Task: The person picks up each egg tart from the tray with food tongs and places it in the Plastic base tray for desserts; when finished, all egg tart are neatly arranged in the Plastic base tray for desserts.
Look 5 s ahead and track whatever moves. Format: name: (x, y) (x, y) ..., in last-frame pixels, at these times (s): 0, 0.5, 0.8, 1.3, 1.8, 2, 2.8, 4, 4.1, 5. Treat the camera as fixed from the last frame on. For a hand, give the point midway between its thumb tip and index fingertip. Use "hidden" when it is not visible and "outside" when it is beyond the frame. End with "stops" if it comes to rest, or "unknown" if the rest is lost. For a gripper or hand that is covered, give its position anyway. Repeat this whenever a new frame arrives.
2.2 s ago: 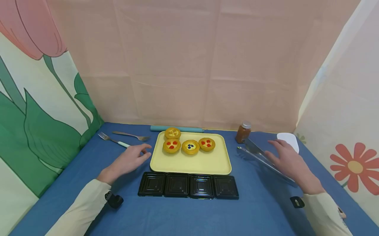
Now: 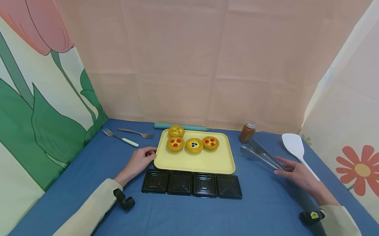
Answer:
metal food tongs: (266, 158) (265, 158) (264, 158) (254, 153) (242, 150) (239, 149) (230, 147) (234, 147) (235, 147) (243, 162)
egg tart with red topping: (211, 143) (211, 143) (211, 143) (211, 143) (211, 143) (211, 143) (211, 143) (214, 143) (215, 143) (218, 154)
right hand: (272, 165) (271, 165) (270, 164) (260, 159) (249, 155) (245, 154) (237, 150) (242, 151) (242, 152) (252, 165)

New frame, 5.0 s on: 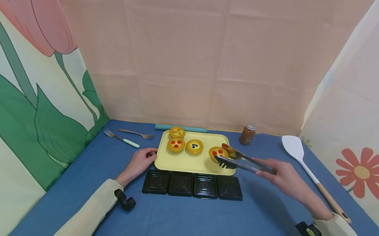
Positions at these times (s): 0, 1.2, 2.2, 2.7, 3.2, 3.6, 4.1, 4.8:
metal food tongs: (243, 163) (257, 187) (259, 192) (262, 189) (253, 175) (237, 165) (226, 155) (218, 152)
egg tart with red topping: (218, 155) (228, 176) (230, 183) stops
right hand: (252, 166) (266, 193) (269, 199) (272, 194) (261, 181) (245, 170) (234, 161) (225, 157)

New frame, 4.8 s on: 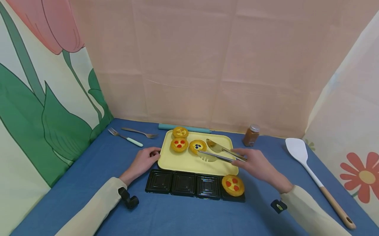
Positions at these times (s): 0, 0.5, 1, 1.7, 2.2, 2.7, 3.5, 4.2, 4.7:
metal food tongs: (221, 153) (219, 151) (218, 151) (217, 151) (218, 151) (221, 153) (229, 166) (237, 180) (238, 185)
egg tart with blueberries: (198, 147) (198, 147) (198, 147) (197, 147) (198, 148) (199, 148) (204, 159) (206, 171) (207, 178)
right hand: (228, 158) (226, 156) (225, 156) (226, 156) (226, 156) (228, 158) (238, 172) (245, 184) (246, 190)

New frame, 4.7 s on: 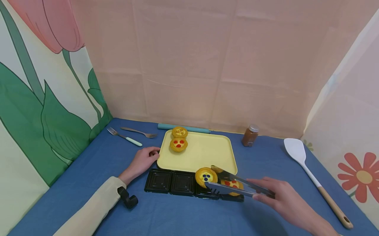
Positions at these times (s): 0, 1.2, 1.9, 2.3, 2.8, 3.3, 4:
metal food tongs: (237, 184) (238, 176) (222, 159) (211, 154) (202, 149) (199, 147) (196, 145)
right hand: (245, 189) (246, 181) (232, 167) (221, 160) (212, 154) (206, 152) (202, 150)

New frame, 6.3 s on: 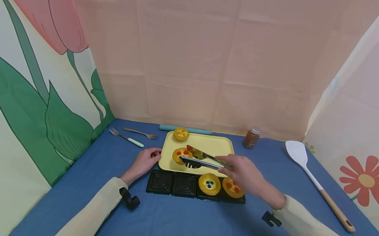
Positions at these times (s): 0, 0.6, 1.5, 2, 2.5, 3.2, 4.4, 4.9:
metal food tongs: (205, 159) (210, 171) (210, 181) (213, 176) (211, 162) (203, 146) (195, 137) (194, 137)
egg tart with red topping: (182, 156) (184, 166) (183, 177) stops
right hand: (214, 166) (220, 178) (220, 186) (222, 183) (222, 170) (212, 152) (201, 140) (200, 140)

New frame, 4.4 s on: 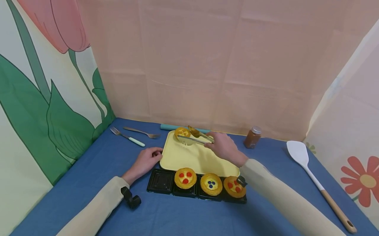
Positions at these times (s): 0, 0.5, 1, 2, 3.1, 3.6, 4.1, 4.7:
metal food tongs: (196, 137) (195, 137) (196, 137) (197, 140) (196, 158) (189, 172) (185, 176) (188, 174)
egg tart with yellow topping: (182, 134) (182, 134) (183, 134) (182, 138) (174, 154) (163, 170) (160, 176) (164, 178)
right hand: (202, 140) (201, 140) (201, 141) (204, 145) (207, 164) (200, 175) (196, 178) (200, 177)

